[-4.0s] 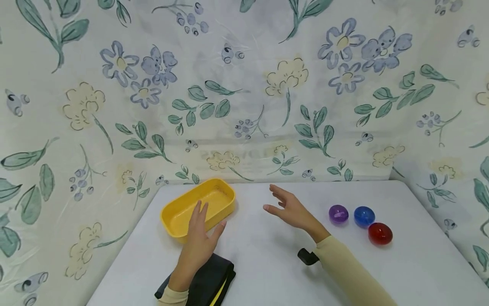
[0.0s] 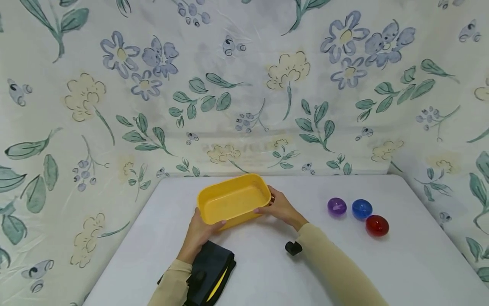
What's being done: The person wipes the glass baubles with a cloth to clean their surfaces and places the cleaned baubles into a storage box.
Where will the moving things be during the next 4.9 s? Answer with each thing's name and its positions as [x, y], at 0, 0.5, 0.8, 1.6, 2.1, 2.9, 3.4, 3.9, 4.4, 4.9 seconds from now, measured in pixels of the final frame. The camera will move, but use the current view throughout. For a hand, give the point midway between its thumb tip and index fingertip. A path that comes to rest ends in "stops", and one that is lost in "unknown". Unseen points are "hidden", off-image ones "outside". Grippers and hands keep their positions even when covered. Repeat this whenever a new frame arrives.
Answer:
yellow plastic storage box: [234, 201] [247, 200] [253, 200] [267, 200] [271, 201] stops
left hand: [206, 212] [217, 209] [222, 207] [231, 207] [235, 208] stops
right hand: [245, 196] [258, 196] [263, 198] [277, 201] [280, 203] [281, 206] [300, 197] [354, 193] [363, 204] [363, 218]

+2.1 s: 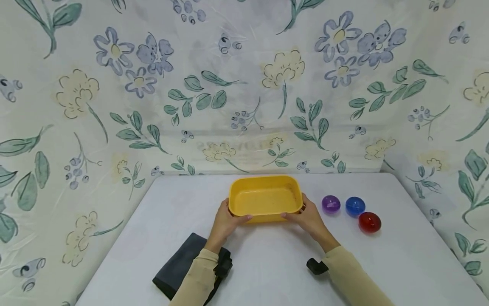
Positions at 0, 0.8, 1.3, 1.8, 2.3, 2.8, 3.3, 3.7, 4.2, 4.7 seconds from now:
left hand: [230, 206] [233, 207] [233, 207] [233, 207] [233, 207] [233, 208] [232, 207] [217, 202] [180, 215] [175, 240]
right hand: [276, 201] [276, 204] [294, 195] [347, 191] [356, 202] [356, 215] stops

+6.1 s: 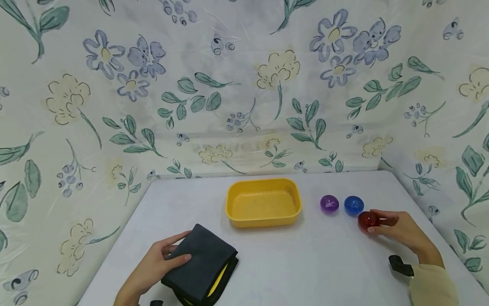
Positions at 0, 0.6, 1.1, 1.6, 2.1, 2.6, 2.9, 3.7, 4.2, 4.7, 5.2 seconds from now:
dark gray and yellow cloth: [201, 264] [207, 247] [216, 231] [231, 215] [253, 213] [259, 211] [260, 211] [260, 216] [262, 221] [262, 222] [261, 217]
red glass bauble: [368, 222] [363, 213] [338, 207] [303, 202] [280, 206] [275, 210] [273, 213] [272, 211] [276, 206] [280, 205] [278, 210]
left hand: [181, 240] [189, 224] [198, 208] [212, 195] [238, 196] [253, 206] [253, 207] [249, 205] [250, 208] stops
right hand: [355, 218] [350, 209] [327, 204] [293, 199] [270, 204] [262, 207] [260, 211] [261, 210] [265, 205] [269, 203] [263, 209]

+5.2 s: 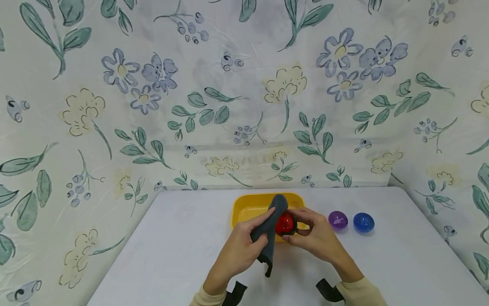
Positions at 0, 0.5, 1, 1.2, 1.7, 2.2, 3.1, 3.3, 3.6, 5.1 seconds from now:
red glass bauble: [285, 224] [278, 233] [279, 230] [278, 230] [279, 227] [283, 222] [286, 222] [286, 222] [286, 224] [279, 233]
right hand: [270, 222] [262, 232] [264, 229] [264, 229] [264, 226] [269, 220] [271, 221] [271, 221] [272, 222] [267, 231]

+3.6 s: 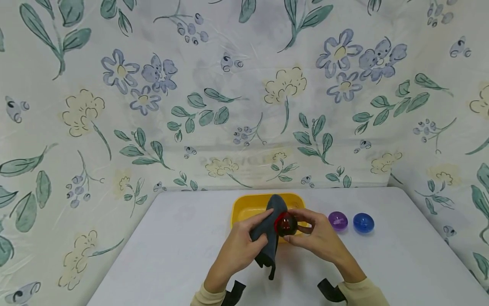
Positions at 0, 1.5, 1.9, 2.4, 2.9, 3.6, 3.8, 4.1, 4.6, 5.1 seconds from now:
red glass bauble: [287, 224] [280, 233] [278, 233] [278, 230] [281, 223] [286, 219] [286, 220] [286, 222] [282, 227] [276, 234]
right hand: [272, 223] [267, 232] [266, 231] [266, 228] [269, 222] [274, 216] [273, 217] [272, 220] [269, 226] [263, 232]

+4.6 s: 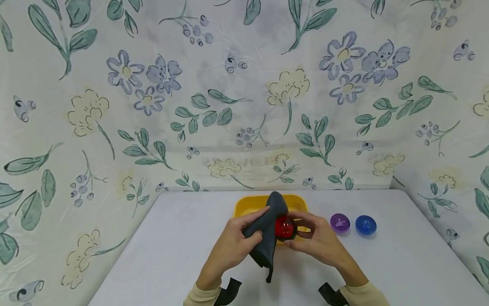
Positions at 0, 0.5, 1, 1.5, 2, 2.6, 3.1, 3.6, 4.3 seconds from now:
red glass bauble: [285, 228] [279, 235] [277, 238] [279, 230] [281, 227] [287, 221] [289, 221] [287, 224] [280, 233]
right hand: [271, 226] [266, 233] [263, 235] [267, 229] [269, 226] [273, 219] [275, 219] [273, 224] [266, 232]

